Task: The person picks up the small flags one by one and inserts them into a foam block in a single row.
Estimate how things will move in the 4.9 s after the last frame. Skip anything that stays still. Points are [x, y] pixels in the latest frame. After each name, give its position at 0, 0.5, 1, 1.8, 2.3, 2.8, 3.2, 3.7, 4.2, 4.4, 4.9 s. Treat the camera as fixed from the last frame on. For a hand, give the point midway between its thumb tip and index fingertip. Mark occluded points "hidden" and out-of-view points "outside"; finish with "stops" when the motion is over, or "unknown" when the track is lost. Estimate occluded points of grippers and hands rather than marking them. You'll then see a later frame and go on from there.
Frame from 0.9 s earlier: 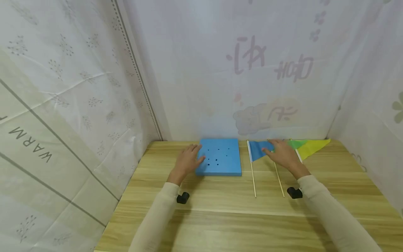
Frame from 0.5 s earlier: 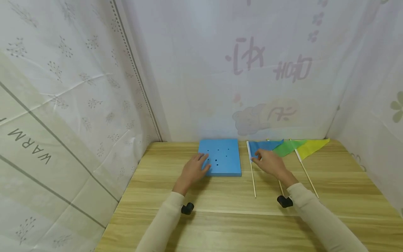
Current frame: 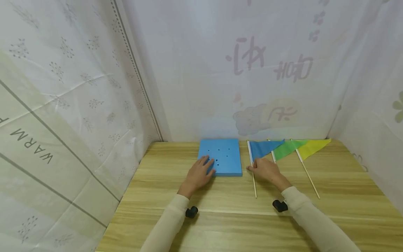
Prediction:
small blue flag on a stick: [258, 150] [255, 150] [255, 149] [259, 144] [257, 132] [253, 120] [249, 114] [241, 106] [231, 111] [229, 109] [220, 108]
right hand: [247, 171] [250, 174] [251, 175] [252, 169] [252, 162] [247, 153] [243, 147] [234, 138] [225, 133] [222, 131] [211, 129]

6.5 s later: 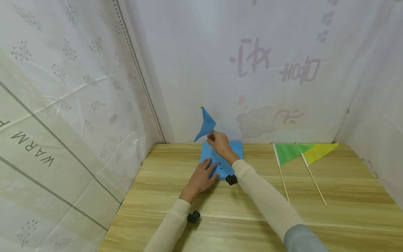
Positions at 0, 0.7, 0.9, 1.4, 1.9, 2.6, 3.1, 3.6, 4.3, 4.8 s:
right hand: [202, 140] [209, 138] [216, 138] [235, 136] [262, 138] [279, 154] [278, 169] [278, 177] [281, 179] [283, 179]

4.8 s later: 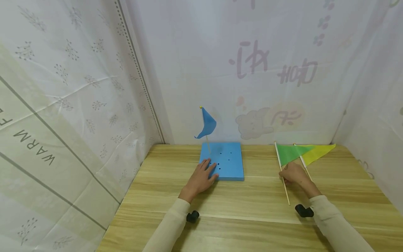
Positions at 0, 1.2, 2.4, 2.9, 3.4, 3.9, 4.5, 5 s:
small green flag on a stick: [288, 153] [277, 133] [266, 113] [258, 108] [250, 105] [244, 104] [236, 104] [229, 107]
right hand: [281, 179] [272, 162] [257, 145] [251, 140] [243, 137] [236, 135] [228, 134] [220, 132]

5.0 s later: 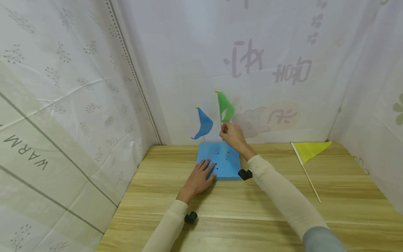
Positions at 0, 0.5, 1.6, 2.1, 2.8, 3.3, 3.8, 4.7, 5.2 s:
small green flag on a stick: [225, 106] [223, 110] [221, 118] stops
right hand: [217, 132] [214, 133] [211, 139] [218, 138] [251, 138] [276, 143] [297, 151] [306, 174] [306, 175]

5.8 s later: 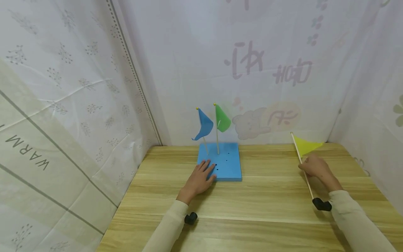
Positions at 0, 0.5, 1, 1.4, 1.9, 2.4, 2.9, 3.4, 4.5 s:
small yellow flag on a stick: [303, 146] [296, 137] [289, 127] [284, 118] [269, 110] [255, 105] [243, 105] [238, 107] [236, 111]
right hand: [301, 170] [294, 164] [283, 157] [274, 150] [258, 143] [243, 137] [231, 134] [225, 133] [224, 139]

